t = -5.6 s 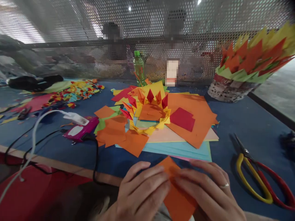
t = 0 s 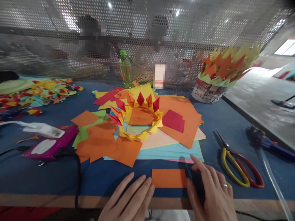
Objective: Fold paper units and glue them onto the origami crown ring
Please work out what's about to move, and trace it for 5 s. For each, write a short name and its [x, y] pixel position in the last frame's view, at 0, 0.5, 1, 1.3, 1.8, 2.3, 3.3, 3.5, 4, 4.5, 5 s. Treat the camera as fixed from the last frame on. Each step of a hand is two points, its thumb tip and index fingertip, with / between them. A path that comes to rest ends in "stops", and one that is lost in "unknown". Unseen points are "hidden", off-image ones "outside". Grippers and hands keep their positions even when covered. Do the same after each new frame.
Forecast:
small orange paper square: [169, 178] [165, 177] [162, 180] [160, 182] [164, 177] [164, 177] [163, 172] [163, 172] [163, 173] [165, 175] [164, 184]
right hand: [191, 179]/[192, 158] [169, 178]/[169, 164] [179, 178]/[172, 184] [178, 181]/[170, 190] [171, 192]/[166, 193] [168, 195]/[167, 190] [166, 185]/[171, 188] [166, 184]/[172, 189] [174, 186]/[166, 173] [183, 194]/[164, 185] [184, 191]/[184, 162]

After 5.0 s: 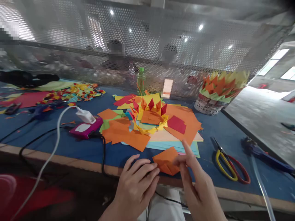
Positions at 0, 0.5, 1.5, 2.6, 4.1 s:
small orange paper square: [168, 161] [167, 161] [161, 160] [157, 158] [157, 157]
left hand: [156, 173]/[162, 171] [156, 175]/[163, 171] [153, 162]/[155, 154] [157, 183]/[162, 173] [157, 179]/[163, 173]
right hand: [182, 167]/[183, 145] [171, 168]/[172, 165] [172, 173]/[167, 176] [163, 165]/[167, 169] [171, 159]/[171, 161]

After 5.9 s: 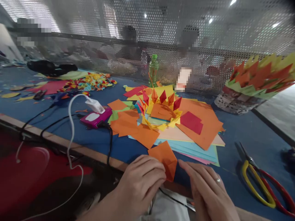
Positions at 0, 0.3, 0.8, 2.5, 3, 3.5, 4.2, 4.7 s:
left hand: [162, 177]/[168, 183] [163, 171]/[170, 176] [163, 165]/[165, 171] [156, 162]/[164, 159] [174, 190]/[176, 169] [164, 191]/[164, 170] [172, 211]/[172, 182] [179, 210]/[175, 182]
right hand: [193, 184]/[180, 163] [191, 188]/[176, 171] [187, 188]/[173, 175] unknown

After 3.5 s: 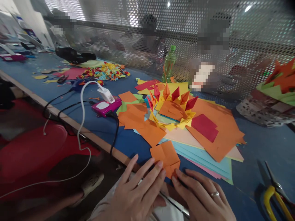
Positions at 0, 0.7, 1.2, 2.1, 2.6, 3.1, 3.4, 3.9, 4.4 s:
small orange paper square: [166, 158] [166, 159] [163, 158] [179, 171] [187, 172] [173, 167] [175, 168] [177, 167] [178, 167]
left hand: [162, 193]/[166, 172] [169, 220]/[173, 189] [176, 220]/[176, 188] [166, 182]/[179, 182] [174, 170]/[179, 178] [161, 180]/[171, 190] [167, 178]/[171, 186] [169, 171]/[168, 180] [171, 170]/[170, 179]
right hand: [188, 194]/[172, 179] [193, 196]/[176, 177] [169, 145]/[169, 131] [185, 173]/[194, 154] [197, 191]/[186, 180] [182, 190]/[178, 178] [189, 201]/[181, 186] [189, 201]/[180, 188] [190, 200]/[180, 188]

